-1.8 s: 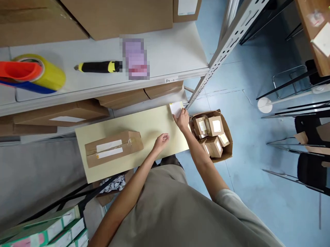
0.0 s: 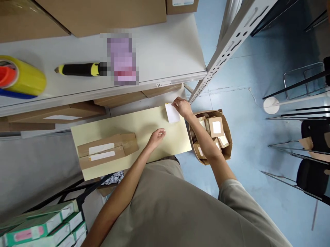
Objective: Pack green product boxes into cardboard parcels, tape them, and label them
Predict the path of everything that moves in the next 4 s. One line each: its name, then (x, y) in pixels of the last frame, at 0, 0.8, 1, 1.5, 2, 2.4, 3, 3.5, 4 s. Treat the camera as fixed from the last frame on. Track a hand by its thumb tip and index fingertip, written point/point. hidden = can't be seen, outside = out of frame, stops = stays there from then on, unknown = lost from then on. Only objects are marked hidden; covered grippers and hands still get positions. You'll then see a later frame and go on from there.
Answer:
white shipping label: (173, 113) (173, 119) (175, 122) (176, 127) (181, 133) (169, 148) (99, 156) (33, 175) (27, 182)
left hand: (167, 132)/(165, 131) (168, 125)/(172, 118) (169, 128)/(172, 121) (167, 130)/(171, 121) (167, 132)/(172, 121) (172, 132)/(173, 133) (89, 150)/(96, 154) (10, 190)/(38, 181) (5, 200)/(23, 193)
right hand: (173, 104)/(172, 105) (178, 128)/(172, 128) (175, 133)/(171, 132) (173, 136)/(172, 138) (180, 142)/(178, 145) (175, 143)/(172, 142) (100, 167)/(118, 162) (35, 184)/(69, 178) (35, 186)/(67, 175)

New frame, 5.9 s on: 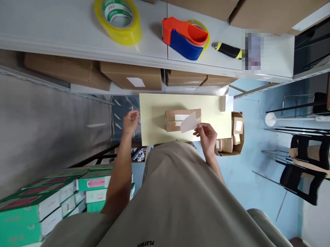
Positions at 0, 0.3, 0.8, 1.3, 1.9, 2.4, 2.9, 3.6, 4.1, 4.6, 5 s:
white shipping label: (189, 123) (191, 114) (192, 122) (193, 128) (189, 134) (185, 120) (183, 119) stops
left hand: (144, 110)/(142, 112) (187, 122)/(183, 122) (189, 127)/(183, 127) (190, 129)/(181, 127) (181, 130)/(175, 131) (176, 118)/(175, 119) stops
right hand: (199, 124)/(198, 127) (191, 125)/(189, 125) (206, 122)/(202, 123) (207, 128)/(205, 131) (203, 134)/(200, 137) (195, 115)/(197, 120) (193, 116)/(194, 120) (192, 117)/(193, 120) (193, 119)/(192, 121) (193, 118)/(191, 116) (187, 129)/(189, 117)

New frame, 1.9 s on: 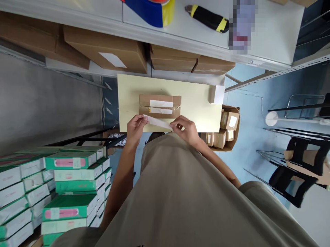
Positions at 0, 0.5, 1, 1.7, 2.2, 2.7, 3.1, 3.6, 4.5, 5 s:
white shipping label: (158, 123) (162, 108) (161, 107) (160, 108) (161, 110) stops
left hand: (149, 117)/(146, 118) (150, 105)/(150, 106) (150, 105)/(150, 106) (150, 104)/(150, 106) (150, 106)/(150, 108) (150, 106)/(151, 107) (150, 106)/(151, 108) (150, 106)/(151, 107) (150, 106)/(151, 106) (147, 107)/(147, 99)
right hand: (170, 125)/(169, 127) (171, 103)/(175, 109) (171, 104)/(173, 109) (172, 106)/(172, 109) (173, 108)/(172, 110) (172, 107)/(172, 105) (163, 118)/(169, 105) (148, 121)/(156, 107) (149, 115)/(157, 104) (143, 119)/(149, 106)

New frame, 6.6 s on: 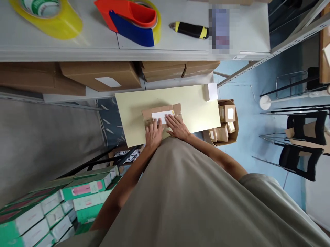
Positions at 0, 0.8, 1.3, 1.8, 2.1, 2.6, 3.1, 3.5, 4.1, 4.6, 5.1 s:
taped brown cardboard parcel: (162, 117) (159, 115) (175, 124) (195, 127) (209, 129) (228, 119) (218, 111) stops
white shipping label: (162, 117) (161, 114) (179, 112) (206, 124) (225, 127) (246, 121) hidden hidden hidden hidden hidden
left hand: (166, 130)/(162, 119) (151, 130)/(137, 120) (162, 122)/(161, 122) (189, 123)/(187, 123) (212, 125)/(209, 122) (236, 114)/(238, 110) (227, 123)/(226, 123) (232, 124)/(225, 125) (186, 143)/(184, 139) (103, 228)/(111, 214) (103, 225)/outside
right hand: (167, 129)/(164, 117) (175, 123)/(177, 111) (191, 121)/(190, 121) (225, 141)/(214, 135) (237, 141)/(227, 138) (247, 135)/(242, 132) (237, 132)/(232, 132) (236, 123)/(231, 123) (205, 124)/(198, 121) (112, 199)/(119, 187) outside/(95, 231)

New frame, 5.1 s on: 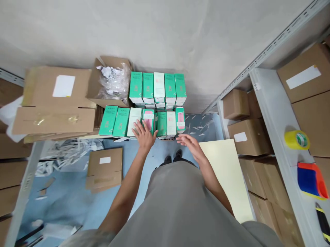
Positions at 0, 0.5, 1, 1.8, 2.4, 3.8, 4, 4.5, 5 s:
green product box with pink bottle picture: (148, 120) (150, 119) (180, 141) (241, 186) (248, 197) (249, 201) (250, 199) (252, 201) (250, 202)
right hand: (181, 136)/(178, 137) (179, 144)/(175, 144) (192, 158)/(187, 156) (225, 196)/(238, 198) (261, 222)/(256, 209) (276, 213)/(265, 205) (281, 218)/(266, 205) (280, 216)/(269, 207) (283, 221)/(271, 208)

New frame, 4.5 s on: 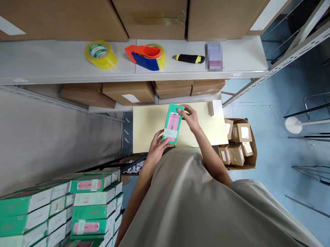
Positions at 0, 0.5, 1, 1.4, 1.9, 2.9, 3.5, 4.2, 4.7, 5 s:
green product box with pink bottle picture: (173, 124) (174, 126) (171, 126) (172, 126) (172, 126) (176, 124) (174, 123) (177, 122) (169, 132) (167, 136)
left hand: (168, 138)/(164, 130) (162, 138)/(164, 135) (162, 139)/(163, 137) (164, 138)/(163, 133) (160, 137)/(164, 136) (163, 135)/(165, 134) (162, 135)/(167, 138) (174, 138)/(171, 138) unknown
right hand: (177, 108)/(179, 108) (179, 110)/(178, 108) (179, 111)/(178, 110) (177, 111)/(178, 109) (180, 112)/(180, 110) (182, 112)/(183, 108) (180, 111)/(179, 108) (179, 109)/(185, 107) (171, 148)/(168, 144) (170, 156)/(164, 156)

